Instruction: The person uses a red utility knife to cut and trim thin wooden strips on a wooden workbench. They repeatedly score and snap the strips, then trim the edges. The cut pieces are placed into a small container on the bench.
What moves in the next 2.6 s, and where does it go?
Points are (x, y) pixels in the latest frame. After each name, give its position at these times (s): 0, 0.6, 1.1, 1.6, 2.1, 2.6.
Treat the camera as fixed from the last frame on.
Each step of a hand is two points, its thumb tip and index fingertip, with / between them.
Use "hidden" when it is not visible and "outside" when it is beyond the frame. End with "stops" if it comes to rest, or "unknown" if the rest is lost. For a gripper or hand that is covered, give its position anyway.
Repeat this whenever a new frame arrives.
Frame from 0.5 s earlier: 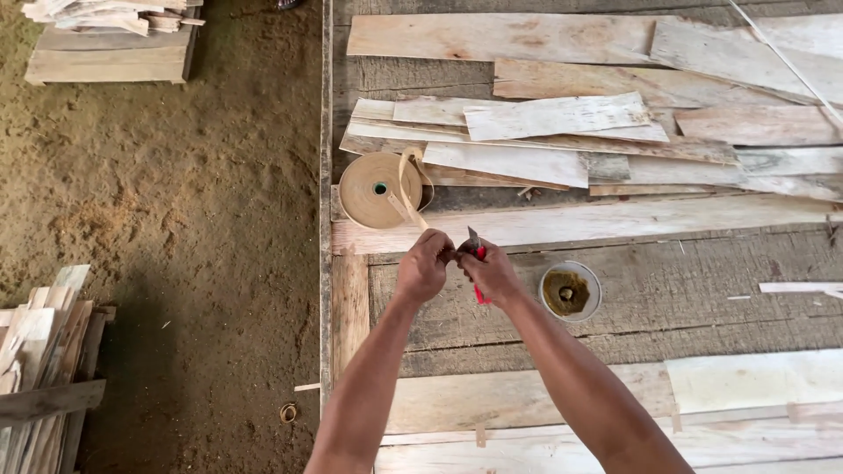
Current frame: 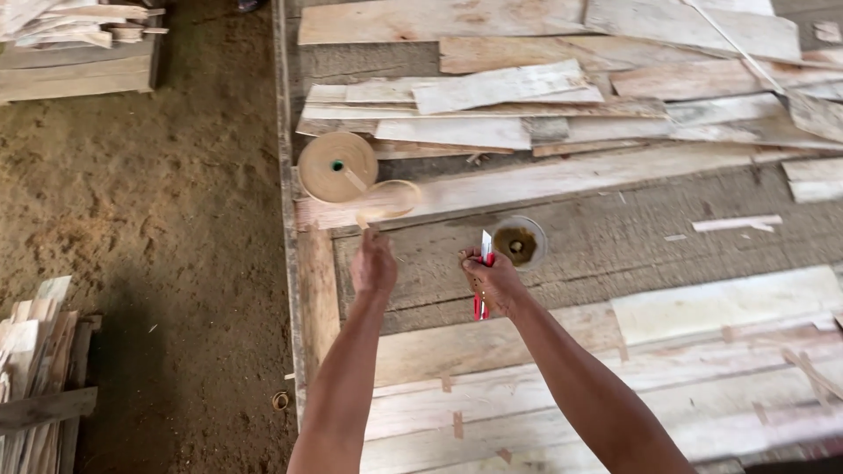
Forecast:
red utility knife: (483, 276) (564, 322) (597, 271) (619, 263) stops
short brown paper tape piece: (468, 269) (559, 336) (591, 305) (582, 281) (524, 251) (513, 254)
long curled paper tape strand: (390, 204) (366, 246) stops
left hand: (381, 253)/(375, 234) (552, 306)/(548, 304) (571, 291)/(567, 292) (556, 274)/(552, 275) (503, 257)/(478, 259) (504, 250)/(479, 252)
right hand: (464, 260)/(465, 256) (548, 313)/(553, 303) (621, 275)/(616, 268) (590, 254)/(586, 260) (544, 256)/(544, 256) (518, 262)/(531, 259)

